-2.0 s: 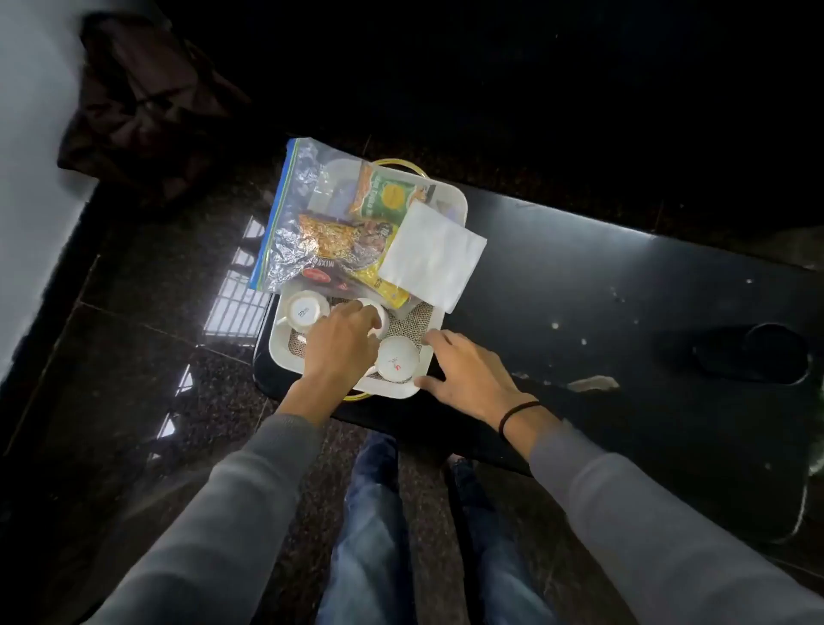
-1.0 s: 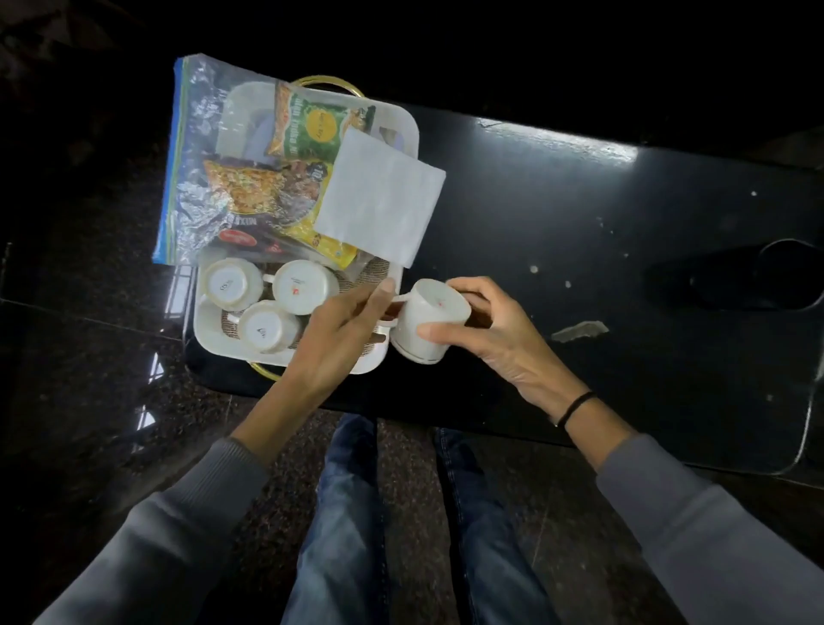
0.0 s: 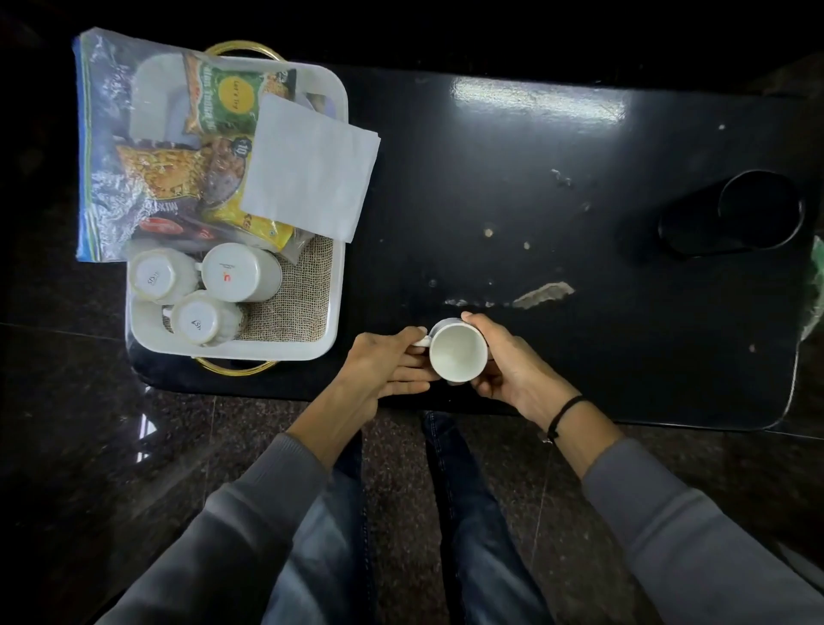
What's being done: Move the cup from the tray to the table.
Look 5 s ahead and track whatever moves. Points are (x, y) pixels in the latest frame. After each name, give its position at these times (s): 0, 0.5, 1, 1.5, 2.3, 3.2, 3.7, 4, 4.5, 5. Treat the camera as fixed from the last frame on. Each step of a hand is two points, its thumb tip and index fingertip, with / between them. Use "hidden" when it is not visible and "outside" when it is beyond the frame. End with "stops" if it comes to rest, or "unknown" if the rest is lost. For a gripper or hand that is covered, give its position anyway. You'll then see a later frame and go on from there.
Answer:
white mug: (239, 273) (239, 273) (239, 273) (244, 270) (510, 264) (557, 358) (542, 351) stops
small white teacup: (205, 320) (205, 320) (205, 320) (205, 320) (205, 320) (205, 320) (205, 320) (205, 320) (205, 320) (218, 300)
left hand: (427, 329)/(429, 352) (399, 313)/(390, 331) (263, 282)/(238, 240) (275, 284)/(234, 239) (515, 254)/(509, 256) (537, 304)/(544, 305) (514, 292)/(523, 292) (430, 263)/(437, 261) (217, 295)/(209, 270) (199, 329)/(229, 280)
right hand: (463, 312)/(455, 345) (477, 282)/(490, 311) (296, 262)/(302, 275) (264, 266)/(272, 264) (532, 246)/(519, 247) (539, 383)/(572, 338) (519, 334)/(551, 309) (445, 278)/(456, 258) (240, 280)/(240, 266) (238, 301)/(228, 291)

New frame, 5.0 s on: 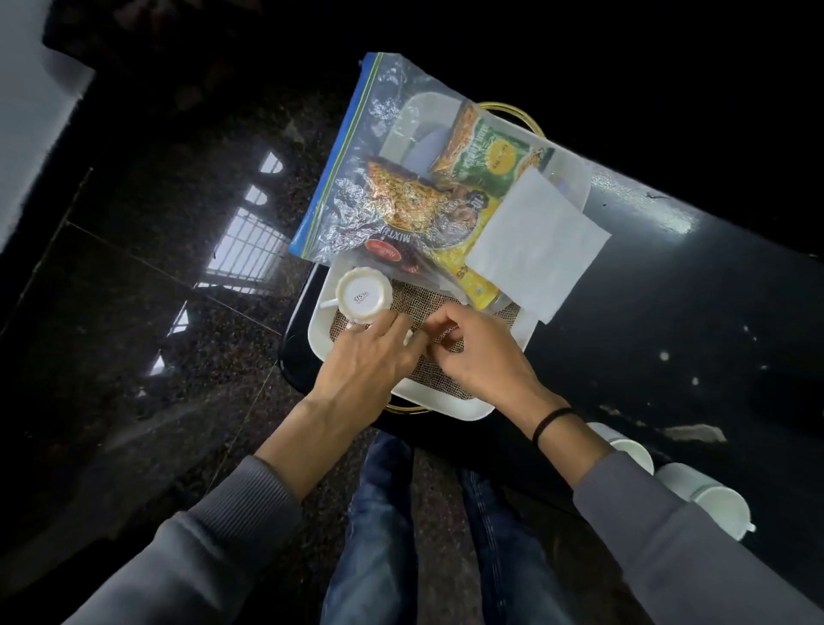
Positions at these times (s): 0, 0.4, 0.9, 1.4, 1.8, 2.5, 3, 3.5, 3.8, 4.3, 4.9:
small white teacup: (428, 345) (463, 342) (614, 365) (631, 388) stops
small white teacup: (363, 295) (363, 295) (363, 295) (363, 295) (363, 295) hidden hidden (505, 328) (608, 350) (784, 431) (758, 454)
left hand: (382, 359)/(427, 322) (490, 375)/(480, 310) (608, 326)/(616, 350) (613, 377)/(604, 371) (603, 365)/(604, 366) (426, 290)/(428, 260) (383, 314)/(396, 266) (507, 280)/(482, 297) (603, 288)/(608, 344) (759, 407)/(760, 386) (746, 454)/(746, 421)
right hand: (429, 346)/(423, 333) (500, 321)/(487, 319) (641, 358)/(626, 365) (641, 358)/(655, 371) (635, 349)/(662, 374) (458, 300)/(459, 307) (411, 318)/(417, 321) (535, 297)/(520, 282) (640, 331)/(616, 320) (809, 444)/(803, 394) (721, 467)/(741, 413)

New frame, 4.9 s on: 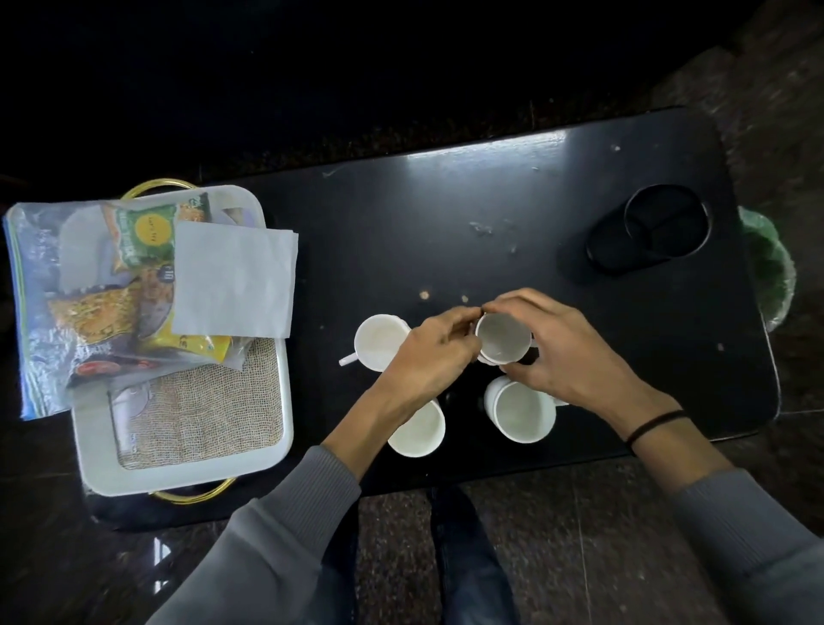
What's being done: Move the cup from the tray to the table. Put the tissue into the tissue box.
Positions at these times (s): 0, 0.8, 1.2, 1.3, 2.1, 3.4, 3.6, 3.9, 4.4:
white paper tissue: (234, 280) (234, 280) (234, 280) (234, 280) (263, 279) (369, 241) (425, 252) (523, 247) (683, 232)
left hand: (473, 349)/(488, 314) (461, 338)/(473, 292) (306, 295)/(303, 255) (264, 291)/(257, 254) (218, 273)/(175, 257) (286, 238)/(290, 232) (353, 241)/(362, 231) (459, 228)/(478, 224) (579, 215)/(593, 216)
right hand: (500, 365)/(484, 308) (466, 344)/(465, 288) (301, 296)/(292, 261) (262, 290)/(254, 254) (241, 268)/(274, 214) (361, 246)/(362, 229) (446, 248)/(433, 230) (579, 245)/(573, 228) (816, 205)/(798, 186)

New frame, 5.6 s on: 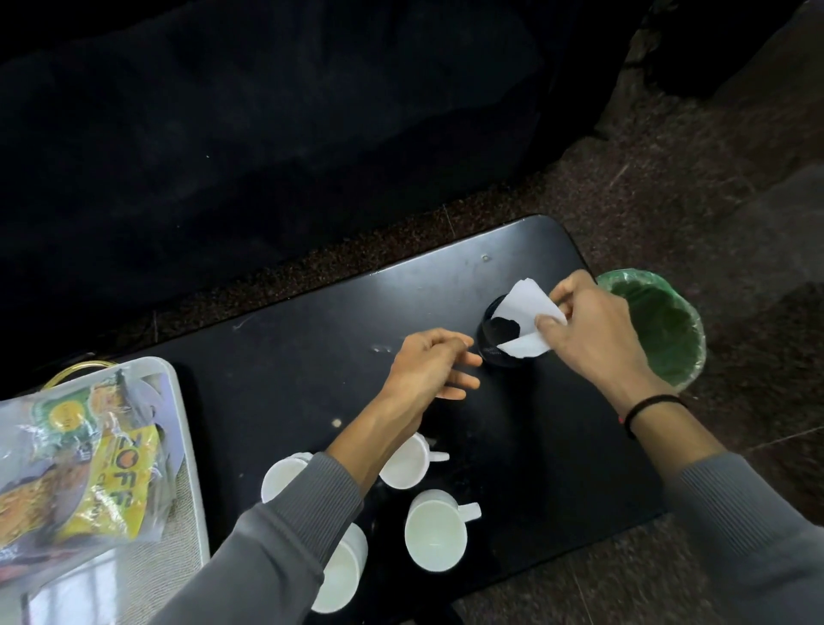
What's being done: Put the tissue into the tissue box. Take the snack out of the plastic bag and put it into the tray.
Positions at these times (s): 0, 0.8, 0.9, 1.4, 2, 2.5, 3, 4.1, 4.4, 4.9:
white paper tissue: (528, 318) (555, 305) stops
clear zip bag with blue seal: (64, 477) (64, 477) (64, 477) (64, 477) (80, 458) (21, 464) outside outside outside outside
brown mixture snack packet: (21, 522) (21, 522) (21, 522) (21, 522) (15, 530) hidden hidden outside outside outside
yellow soya chunks packet: (111, 483) (111, 483) (111, 483) (111, 483) (112, 448) hidden hidden hidden hidden hidden
green snack packet: (71, 419) (71, 419) (71, 419) (71, 419) (81, 412) outside outside hidden hidden hidden
left hand: (458, 344)/(474, 343) (392, 357)/(409, 355) (355, 371)/(374, 369) (99, 477)/(116, 461) outside outside outside outside outside outside
right hand: (546, 319)/(557, 304) (413, 346)/(434, 313) (370, 365)/(386, 333) (97, 486)/(107, 456) outside outside outside outside outside outside

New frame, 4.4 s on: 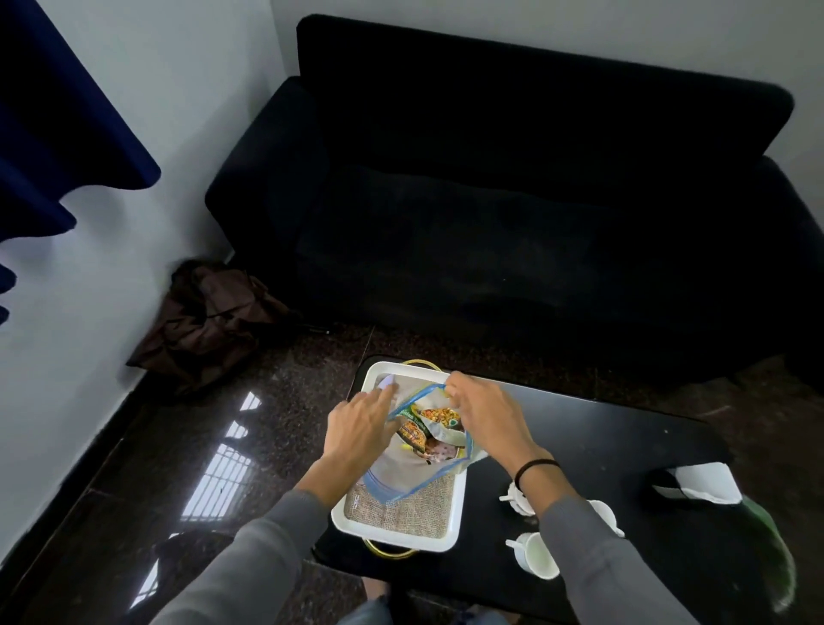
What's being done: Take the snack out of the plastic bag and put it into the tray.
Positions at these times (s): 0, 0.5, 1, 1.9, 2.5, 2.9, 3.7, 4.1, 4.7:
clear zip bag with blue seal: (422, 441) (448, 409) (430, 380) (428, 408) (415, 397) (431, 426) (397, 451) (371, 482) (397, 502)
brown mixture snack packet: (442, 425) (420, 409) (393, 388) (396, 401) (395, 391) (416, 425) (440, 406) (469, 391) (421, 394)
yellow soya chunks packet: hidden hidden hidden (359, 380) (360, 377) (396, 379) (367, 420) (348, 449) (368, 466)
green snack packet: hidden hidden hidden (396, 464) (369, 452) (367, 462) (362, 479) (331, 511) (348, 525)
left hand: (404, 413)/(394, 385) (428, 391)/(421, 393) (348, 367)/(361, 393) (375, 398)/(381, 406) (346, 372)/(364, 390) (375, 377)/(382, 380) (346, 413)/(350, 437) (325, 440)/(324, 463) (349, 443)/(352, 464)
right hand: (454, 385)/(456, 395) (430, 366)/(426, 420) (434, 362)/(411, 377) (415, 391)/(411, 377) (422, 395)/(429, 390) (436, 409)/(428, 393) (440, 403)/(442, 400) (475, 384)/(469, 376) (431, 391)/(437, 391)

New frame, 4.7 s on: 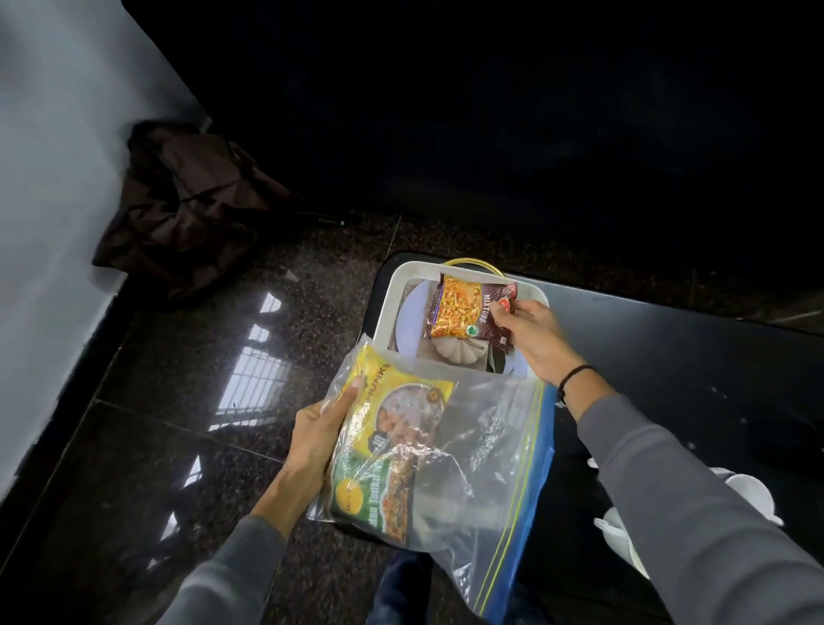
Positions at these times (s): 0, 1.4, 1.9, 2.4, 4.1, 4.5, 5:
clear zip bag with blue seal: (438, 464) (511, 464) (480, 447) (411, 436) (447, 430) (471, 436) (459, 414)
yellow soya chunks packet: (397, 410) (493, 406) (523, 413) (573, 437) (477, 374) stops
green snack packet: (369, 492) (447, 492) (420, 484) (351, 481) (391, 486) (414, 479) (433, 442)
left hand: (365, 390)/(371, 416) (422, 365)/(436, 404) (398, 377)/(404, 408) (334, 390)/(344, 407) (360, 391)/(363, 405) (385, 375)/(386, 410) (358, 358)/(376, 368)
right hand: (490, 308)/(496, 307) (476, 412)/(475, 408) (511, 406)/(515, 400) (574, 413)/(562, 413) (522, 420)/(523, 411) unknown

